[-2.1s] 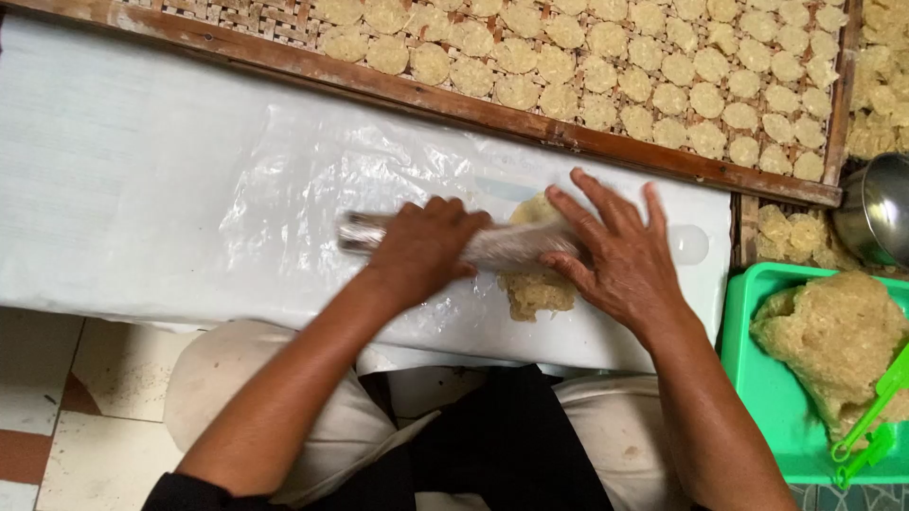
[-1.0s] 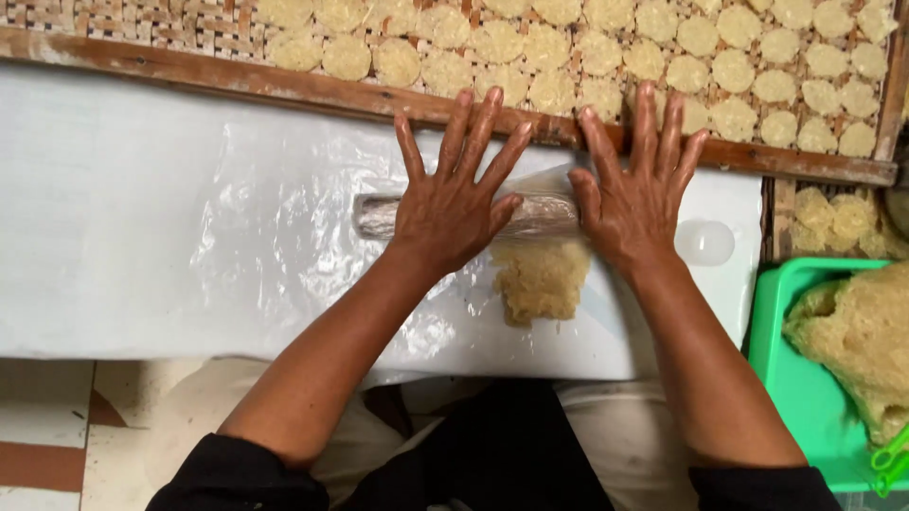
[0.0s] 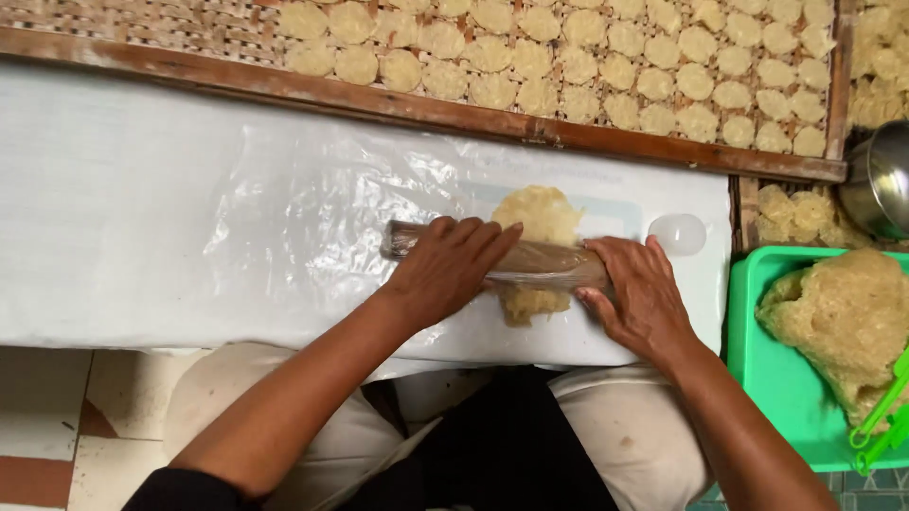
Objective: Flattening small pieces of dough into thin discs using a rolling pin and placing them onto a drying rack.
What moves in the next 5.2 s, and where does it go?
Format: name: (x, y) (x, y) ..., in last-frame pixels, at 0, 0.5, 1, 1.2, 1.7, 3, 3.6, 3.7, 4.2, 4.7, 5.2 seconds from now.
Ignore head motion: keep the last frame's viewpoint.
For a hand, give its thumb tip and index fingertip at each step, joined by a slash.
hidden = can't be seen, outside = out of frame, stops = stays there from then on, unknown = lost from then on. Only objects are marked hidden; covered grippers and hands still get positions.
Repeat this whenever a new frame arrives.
plastic-wrapped wooden rolling pin: (517, 260) (517, 214) (511, 247) (506, 262) (452, 215) (453, 183) (494, 250) (497, 246) (507, 228) (497, 269) (495, 230)
flattened sheet of yellow dough: (537, 255) (537, 255) (537, 255) (537, 255) (537, 255) (504, 264) (517, 262) stops
left hand: (481, 284)/(517, 228) (523, 186)/(534, 129) (506, 268)/(499, 209) (462, 278)/(493, 233) (415, 240)/(427, 190) (419, 228)/(418, 151) (488, 272)/(494, 218) (490, 252)/(498, 201) (506, 183)/(512, 125) (483, 288)/(475, 227) (477, 230)/(475, 163)
right hand: (577, 294)/(586, 243) (586, 189)/(598, 134) (560, 260)/(579, 198) (557, 292)/(564, 238) (622, 224)/(623, 184) (546, 269)/(543, 258) (540, 274)/(545, 217) (547, 250)/(546, 200) (563, 193)/(572, 137) (546, 283)/(563, 231) (557, 205)/(552, 165)

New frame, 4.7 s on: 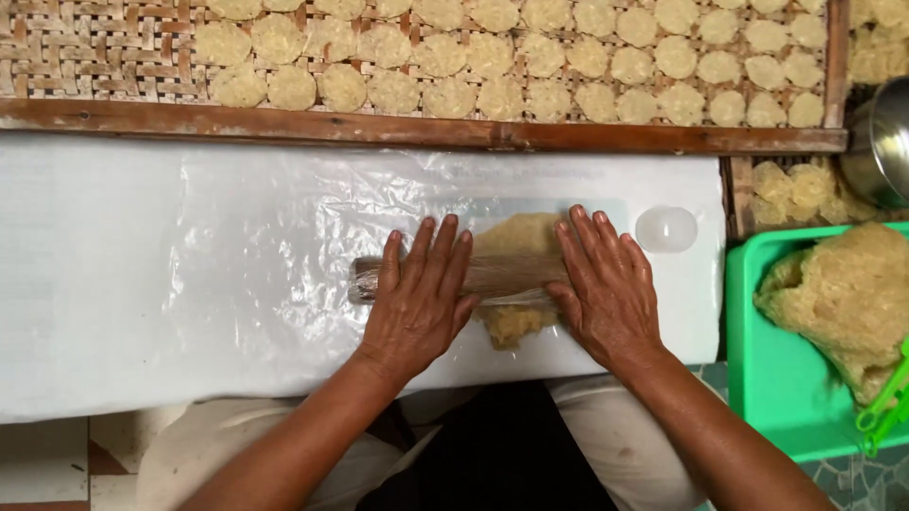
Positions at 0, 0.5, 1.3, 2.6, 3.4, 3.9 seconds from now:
plastic-wrapped wooden rolling pin: (491, 275) (487, 231) (491, 201) (489, 236) (322, 210) (263, 241)
small translucent plastic cutter cup: (666, 229) (666, 229) (666, 229) (666, 229) (666, 229) (548, 208)
left hand: (478, 295)/(464, 233) (468, 230)/(458, 159) (458, 150)/(452, 85) (479, 243)/(447, 178) (317, 242)/(313, 184) (332, 226)/(322, 147)
right hand: (546, 286)/(562, 225) (553, 198)/(545, 152) (540, 129)/(547, 70) (537, 224)/(549, 152) (666, 251)/(656, 201) (547, 246)/(528, 192)

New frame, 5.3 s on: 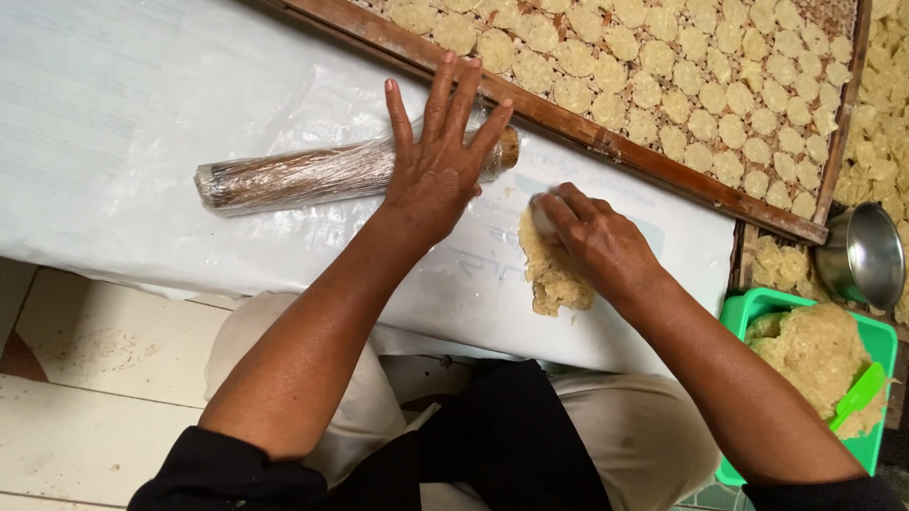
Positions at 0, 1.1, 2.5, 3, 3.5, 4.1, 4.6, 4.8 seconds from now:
plastic-wrapped wooden rolling pin: (358, 172) (362, 168) (362, 164) (362, 162) (357, 166) (367, 152) stops
small translucent plastic cutter cup: (547, 214) (552, 215) (678, 236) (686, 256) stops
thin round dough disc: hidden hidden (560, 210) (556, 205) (574, 188) (648, 125) outside outside
left hand: (441, 162)/(507, 100) (458, 167)/(523, 108) (456, 165)/(527, 124) (459, 162)/(528, 124) (466, 176)/(528, 131) (487, 182)/(551, 133) (546, 247)/(572, 214) (560, 261)/(580, 206)
right hand: (555, 237)/(542, 194) (562, 230)/(555, 188) (673, 254)/(685, 212) (559, 227)/(571, 216) (595, 195)/(585, 179) (690, 122)/(667, 104) outside outside

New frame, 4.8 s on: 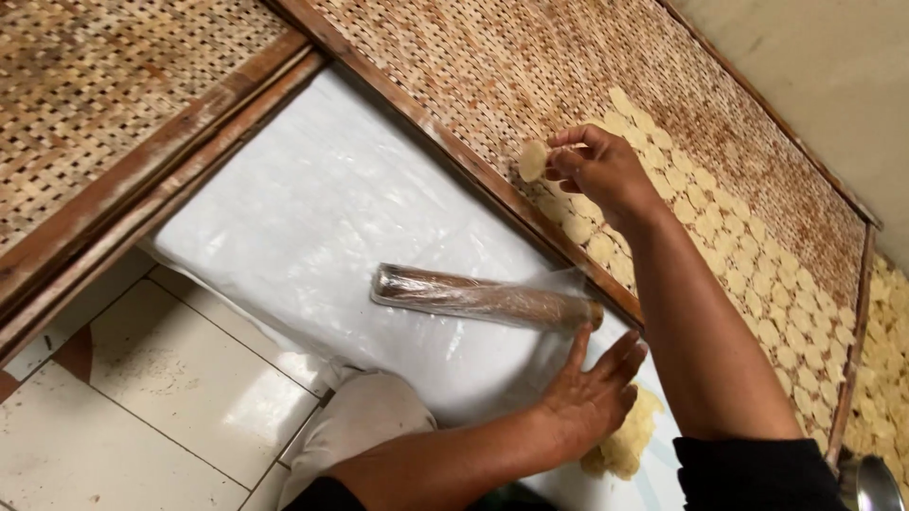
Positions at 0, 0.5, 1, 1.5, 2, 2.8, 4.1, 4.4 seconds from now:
plastic-wrapped wooden rolling pin: (486, 298) (486, 298) (486, 298) (486, 298) (486, 298) (486, 298) (507, 303) (504, 304)
small translucent plastic cutter cup: (696, 455) (696, 455) (696, 455) (696, 455) (696, 455) (696, 455) (688, 414) (662, 402)
thin round dough disc: (533, 160) (516, 173) (528, 180) (529, 180) (537, 183) (542, 194) stops
left hand: (602, 430)/(623, 387) (601, 409)/(622, 381) (596, 413)/(621, 387) (597, 416)/(619, 387) (598, 420)/(620, 391) (582, 421)/(601, 407) (524, 332)/(543, 267) (529, 331)/(551, 265)
right hand: (558, 154)/(551, 148) (539, 174)/(531, 159) (541, 199)/(541, 161) (553, 190)/(538, 147) (549, 194)/(553, 170) (580, 188)/(582, 191) (686, 435)/(682, 393) (666, 422)/(657, 383)

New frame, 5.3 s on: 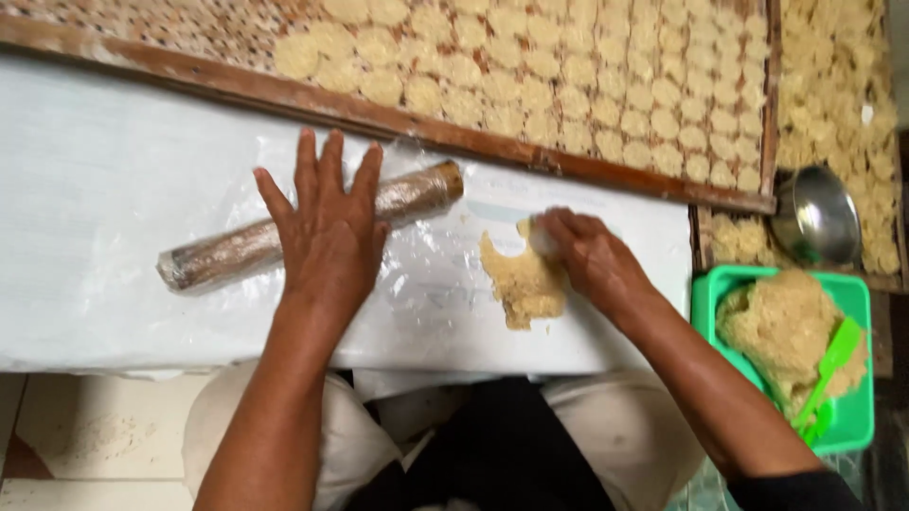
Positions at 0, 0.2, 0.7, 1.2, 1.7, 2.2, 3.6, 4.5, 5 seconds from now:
plastic-wrapped wooden rolling pin: (313, 227) (313, 226) (312, 225) (307, 227) (302, 228) (289, 219) stops
flattened sheet of yellow dough: (525, 281) (525, 281) (525, 281) (525, 281) (525, 281) (525, 281) (525, 290) (527, 291) (540, 294)
small translucent plastic cutter cup: (544, 237) (544, 239) (545, 239) (544, 238) (633, 270) hidden (650, 278) stops
left hand: (378, 231)/(373, 150) (381, 231)/(378, 154) (383, 234)/(386, 163) (384, 244)/(391, 176) (390, 238)/(427, 196) (484, 246)/(507, 223) (501, 249)/(502, 232) (486, 261)/(486, 247) (503, 276)/(503, 255)
right hand: (563, 253)/(532, 220) (564, 254)/(540, 218) (554, 252)/(533, 221) (549, 253)/(535, 214) (618, 277)/(627, 236) (579, 245)/(560, 233) (573, 246)/(565, 238) (580, 236)/(586, 235) (534, 244)/(542, 220)

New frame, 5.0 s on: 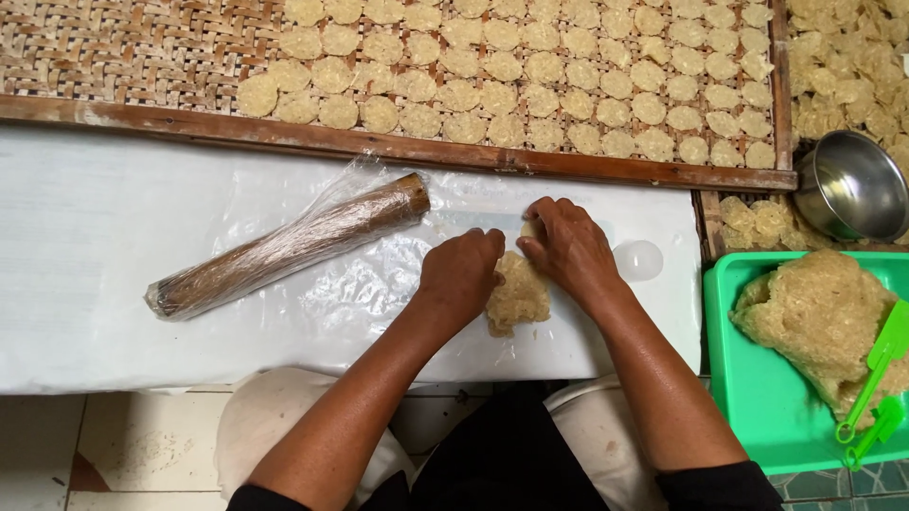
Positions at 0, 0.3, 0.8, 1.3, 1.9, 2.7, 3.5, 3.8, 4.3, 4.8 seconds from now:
flattened sheet of yellow dough: (518, 294) (516, 294) (514, 300) (514, 300) (514, 300) (514, 300) (521, 298) (516, 300) (499, 301) (499, 301)
thin round dough disc: (531, 230) (562, 227) (614, 216) (574, 224) (564, 217) (571, 221) (560, 229) (560, 227) (517, 246) (486, 191)
left hand: (492, 280)/(490, 259) (491, 272)/(490, 252) (487, 249)/(513, 222) (519, 262)/(517, 206) (531, 245)/(525, 196) (524, 264)/(541, 211) (503, 269)/(516, 262) (515, 263)/(510, 251) (475, 218)/(491, 223) (461, 195)/(450, 156)
right hand: (526, 244)/(532, 219) (580, 225)/(568, 196) (642, 208)/(633, 182) (609, 211)/(592, 191) (600, 210)/(592, 178) (600, 216)/(601, 182) (592, 221)/(591, 178) (591, 220)/(590, 178) (543, 255)/(525, 217) (538, 239)/(525, 197)

